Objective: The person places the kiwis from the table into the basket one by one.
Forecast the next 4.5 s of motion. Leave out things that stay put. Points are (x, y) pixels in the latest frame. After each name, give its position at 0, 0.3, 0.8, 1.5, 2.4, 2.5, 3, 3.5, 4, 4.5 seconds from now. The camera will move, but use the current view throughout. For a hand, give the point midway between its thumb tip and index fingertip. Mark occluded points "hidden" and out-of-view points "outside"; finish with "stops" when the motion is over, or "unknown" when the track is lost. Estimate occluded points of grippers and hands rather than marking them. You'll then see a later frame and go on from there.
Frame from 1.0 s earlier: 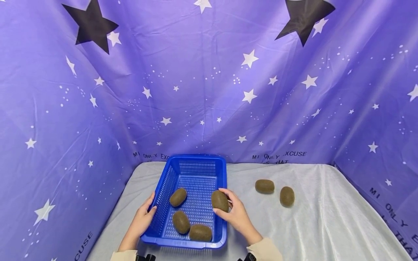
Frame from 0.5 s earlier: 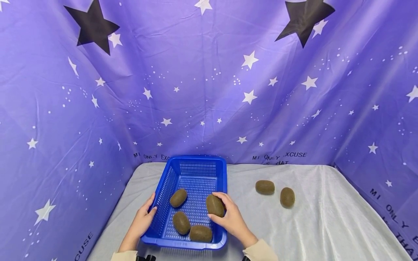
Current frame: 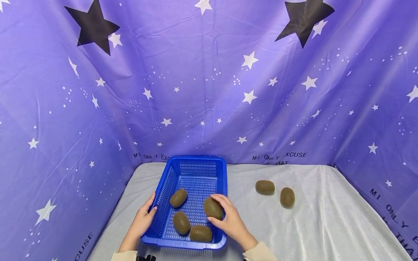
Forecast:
brown kiwi: (213, 209) (208, 217) stops
right hand: (212, 208) (217, 207) (230, 204) (252, 202) (283, 201) (286, 201) (294, 201) (293, 201) stops

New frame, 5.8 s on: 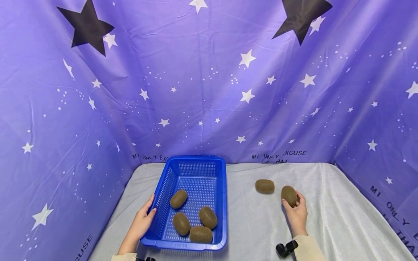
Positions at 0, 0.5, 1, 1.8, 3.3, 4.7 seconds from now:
brown kiwi: (289, 196) (283, 195) (271, 198) (253, 197) (221, 201) (211, 228)
right hand: (294, 197) (289, 196) (276, 199) (258, 199) (224, 203) (238, 204)

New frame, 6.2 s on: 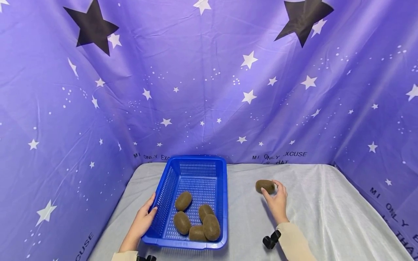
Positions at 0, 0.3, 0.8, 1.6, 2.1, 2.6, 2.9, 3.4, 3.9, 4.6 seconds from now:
brown kiwi: (265, 186) (265, 187) (264, 187) (264, 186) (264, 187) (260, 187) (256, 187) (249, 186) (241, 186) (225, 188)
right hand: (271, 186) (271, 185) (270, 185) (268, 186) (268, 186) (264, 187) (259, 187) (252, 186) (243, 186) (229, 188)

